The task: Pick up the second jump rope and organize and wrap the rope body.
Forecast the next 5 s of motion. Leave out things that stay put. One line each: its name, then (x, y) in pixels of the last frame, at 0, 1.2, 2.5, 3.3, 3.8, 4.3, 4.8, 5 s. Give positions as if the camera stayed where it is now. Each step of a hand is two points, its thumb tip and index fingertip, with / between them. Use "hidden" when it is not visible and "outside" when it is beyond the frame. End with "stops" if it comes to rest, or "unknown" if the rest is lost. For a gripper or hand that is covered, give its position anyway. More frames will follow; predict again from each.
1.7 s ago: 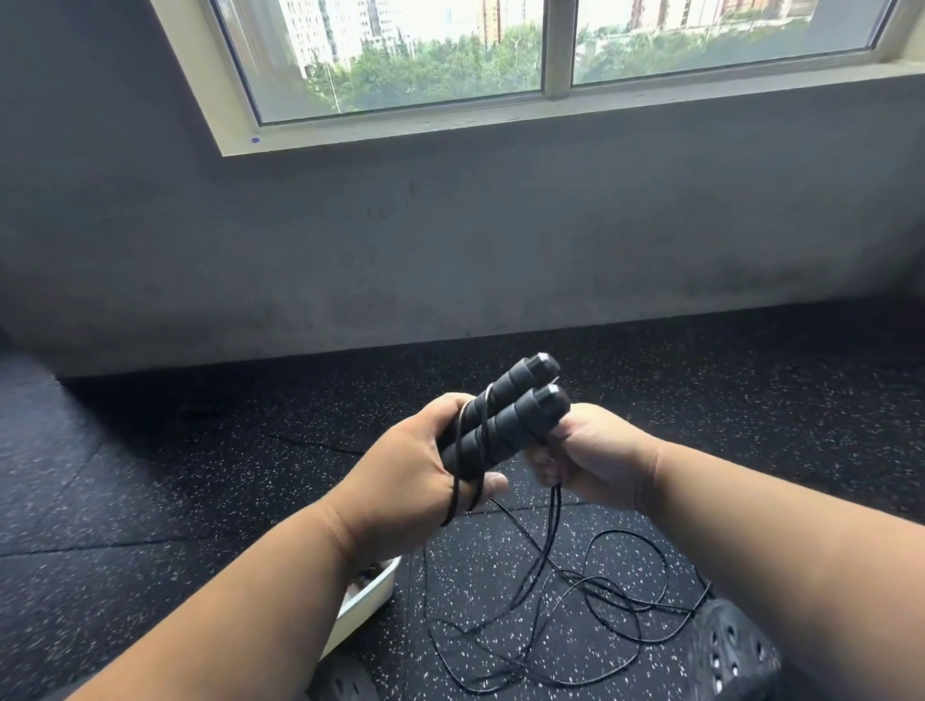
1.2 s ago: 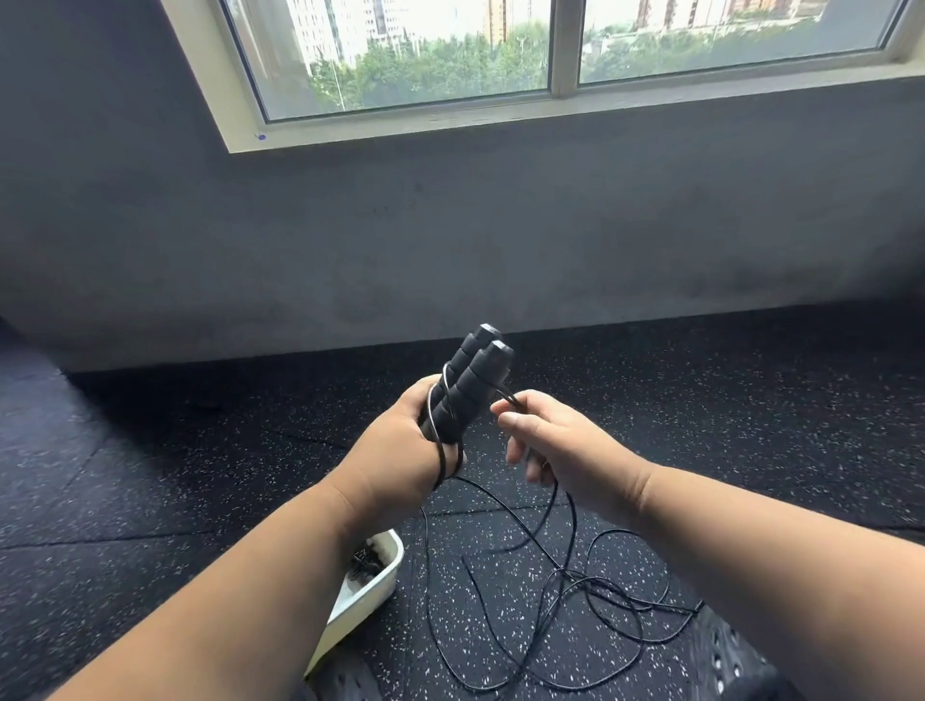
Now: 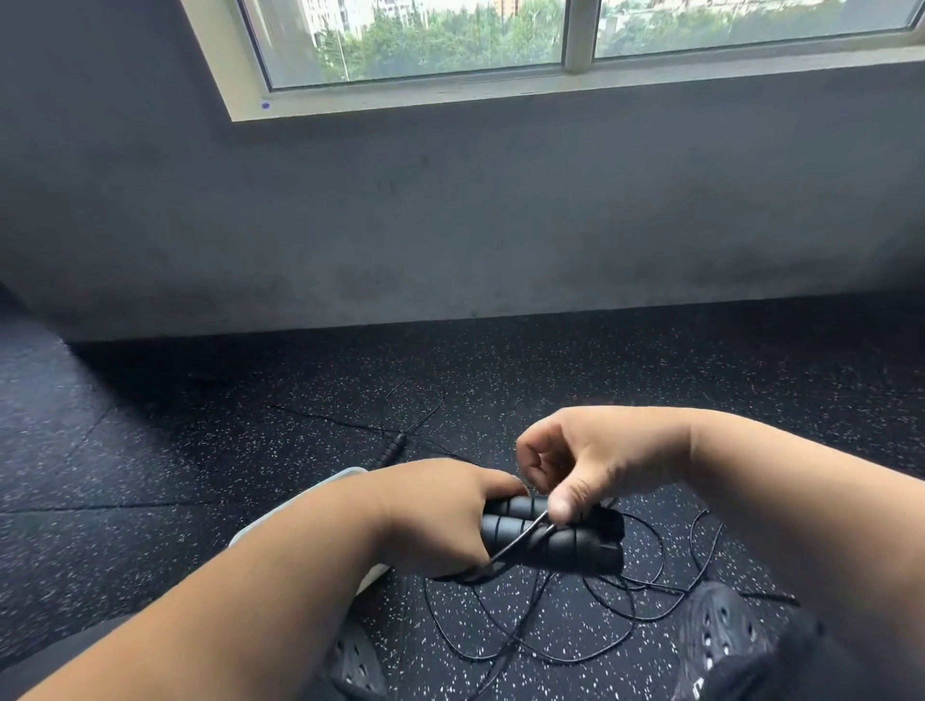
black jump rope with foam handles: (526, 533) (545, 451) (415, 374) (559, 469) (513, 414) (451, 389) (485, 436) (508, 474)
left hand: (489, 553)/(518, 519) (533, 489)/(542, 436) (453, 410)/(433, 395) (540, 507)/(572, 449) (531, 478)/(520, 382) (473, 437)/(457, 379) (463, 462)/(481, 419) (484, 495)/(500, 462)
right hand: (543, 528)/(546, 490) (533, 395)/(559, 415) (520, 431)/(557, 448) (552, 389)/(576, 414) (517, 414)/(548, 456) (548, 427)/(539, 433) (552, 448)/(570, 448) (556, 489)/(577, 484)

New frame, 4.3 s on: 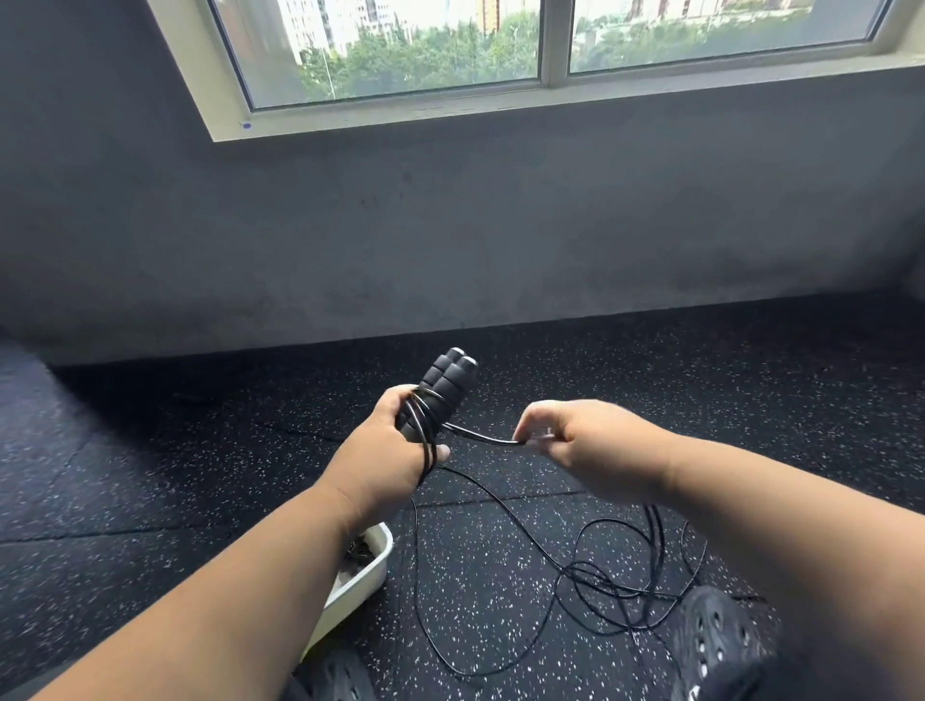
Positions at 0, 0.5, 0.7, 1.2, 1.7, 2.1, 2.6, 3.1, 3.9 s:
black jump rope with foam handles: (429, 405) (465, 450) (488, 488) (477, 482) (523, 518) (490, 438) (442, 467) (491, 444) (529, 561)
left hand: (454, 451)/(436, 393) (444, 478)/(461, 433) (466, 510)/(481, 476) (473, 527)/(476, 484) (502, 527)/(530, 484) (510, 495)/(487, 383) (427, 490)/(440, 447) (507, 512)/(516, 425) (501, 573)/(553, 513)
right hand: (527, 439)/(518, 445) (530, 461)/(547, 460) (534, 501)/(554, 496) (512, 520)/(521, 509) (514, 481)/(541, 467) (509, 436)/(523, 467) (499, 488)/(507, 490) (531, 414)/(547, 453) (518, 515)/(534, 501)

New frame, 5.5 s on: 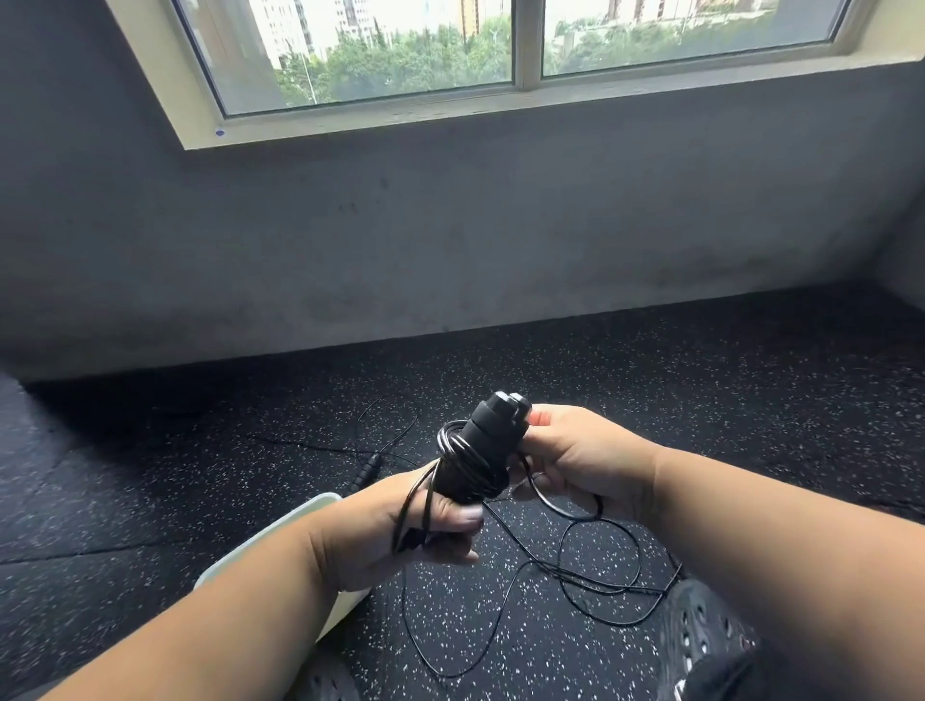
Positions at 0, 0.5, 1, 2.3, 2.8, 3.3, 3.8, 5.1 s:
black jump rope with foam handles: (471, 460) (469, 448) (501, 502) (352, 384) (404, 455) (551, 583) (435, 409) (424, 413)
left hand: (489, 528)/(503, 495) (476, 499)/(506, 489) (493, 576)/(510, 564) (371, 403)/(369, 417) (413, 492)/(418, 459) (528, 597)/(573, 513) (476, 440)/(458, 428) (480, 437)/(453, 437)
right hand: (489, 439)/(477, 450) (505, 434)/(501, 443) (510, 435)/(503, 435) (597, 413)/(607, 418) (572, 455)/(554, 463) (511, 420)/(492, 423) (495, 453)/(472, 456) (466, 499)/(451, 502)

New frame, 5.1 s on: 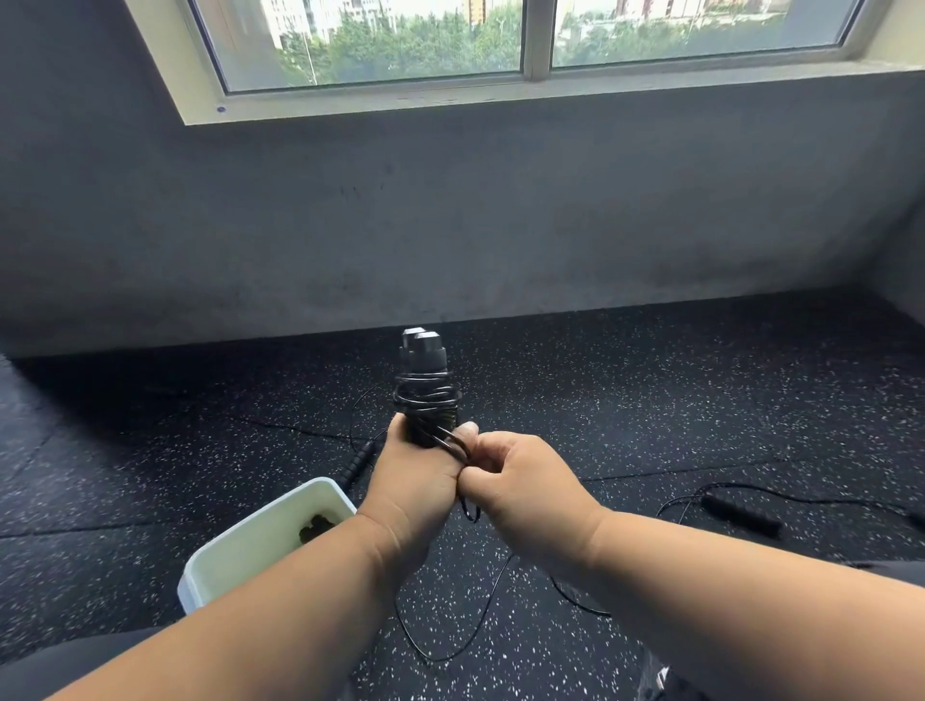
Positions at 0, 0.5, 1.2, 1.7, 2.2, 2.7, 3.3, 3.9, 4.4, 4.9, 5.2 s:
black jump rope with foam handles: (426, 397) (413, 399) (420, 398) (404, 381) (409, 388) (403, 387) (398, 385) (400, 382) (396, 371) (391, 360) (389, 358)
left hand: (482, 423)/(454, 422) (473, 437)/(466, 431) (481, 453)/(487, 436) (476, 447)/(475, 414) (474, 443)/(488, 410) (468, 441)/(472, 413) (470, 442)/(481, 408) (476, 441)/(495, 415) (457, 422)/(480, 388) (459, 415)/(451, 378) (449, 412)/(461, 385)
right hand: (466, 484)/(452, 486) (455, 463)/(439, 458) (473, 454)/(454, 446) (462, 439)/(444, 429) (474, 428)/(448, 413) (469, 433)/(455, 428) (471, 430)/(461, 428) (461, 411)/(478, 394) (458, 409)/(473, 400) (457, 408)/(461, 352) (457, 407)/(440, 337)

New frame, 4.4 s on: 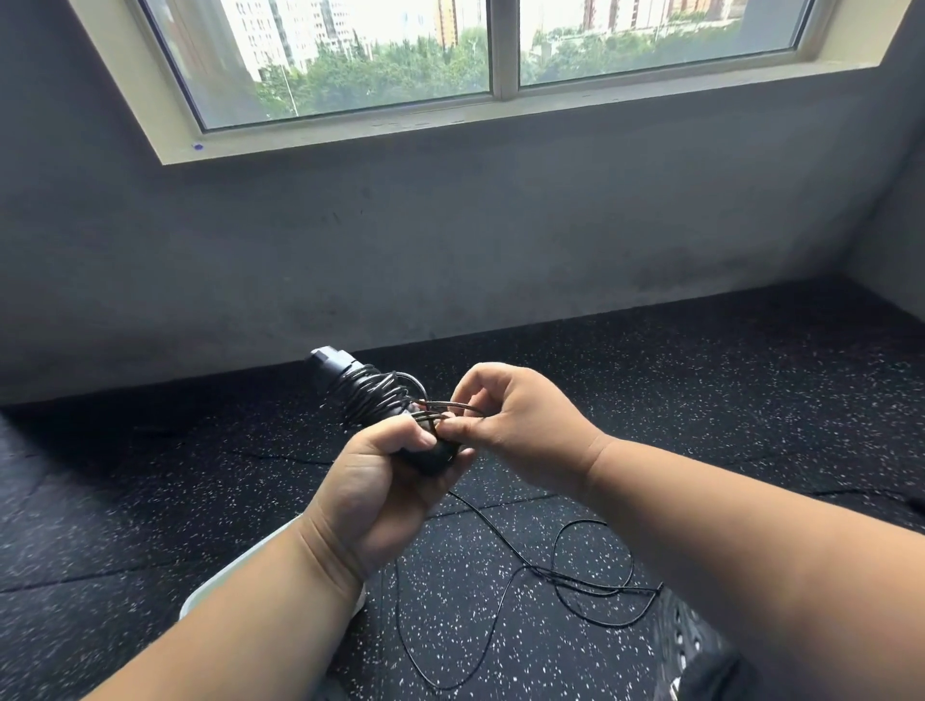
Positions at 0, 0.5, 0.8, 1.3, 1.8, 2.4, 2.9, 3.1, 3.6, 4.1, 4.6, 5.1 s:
black jump rope with foam handles: (374, 399) (367, 390) (365, 388) (396, 396) (395, 389) (403, 399) (437, 409) (424, 391) (422, 390) (399, 376) (401, 380) (396, 397)
left hand: (438, 447)/(460, 410) (436, 441)/(429, 403) (429, 438)/(437, 410) (451, 445)/(488, 410) (439, 451)/(460, 426) (442, 472)/(460, 432) (459, 485)/(457, 451) (467, 458)/(462, 439) (438, 451)/(428, 442) (420, 423)/(422, 427) (410, 418)/(418, 426) (427, 424)/(404, 393)
right hand: (440, 432)/(455, 422) (438, 432)/(439, 375) (437, 432)/(416, 362) (476, 350)/(469, 401) (493, 363)/(483, 386) (480, 433)/(474, 433) (493, 394)/(485, 388) (488, 399)/(483, 402) (489, 407)/(482, 407) (499, 407)/(499, 434) (494, 401)/(510, 417) (465, 465)/(443, 465)

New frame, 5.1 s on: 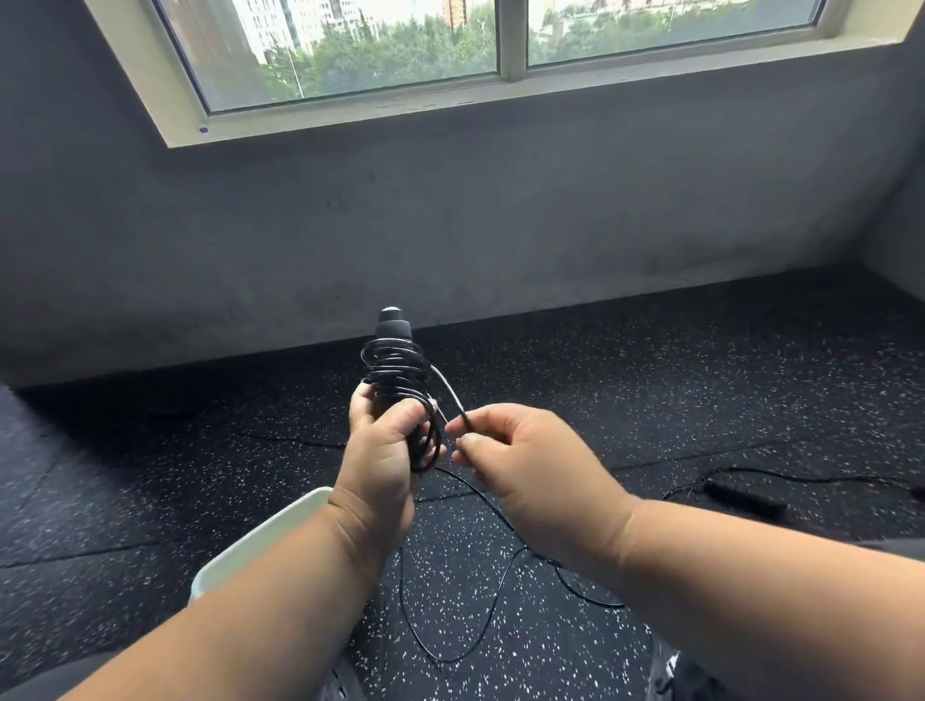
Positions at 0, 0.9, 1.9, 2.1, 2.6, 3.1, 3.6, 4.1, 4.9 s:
black jump rope with foam handles: (397, 376) (421, 387) (398, 381) (398, 381) (391, 376) (397, 379) (417, 396) (403, 373) (397, 373)
left hand: (429, 403)/(406, 373) (475, 414)/(432, 388) (455, 418)/(389, 378) (458, 417)/(388, 383) (461, 406)/(412, 374) (456, 417)/(408, 377) (470, 444)/(438, 401) (457, 412)/(420, 372) (441, 421)/(413, 372)
right hand: (464, 442)/(443, 442) (469, 449)/(474, 451) (455, 423)/(450, 421) (458, 420)/(449, 423) (456, 415)/(442, 372) (444, 415)/(457, 378) (468, 470)/(458, 429) (453, 435)/(460, 436) (436, 442)/(435, 450)

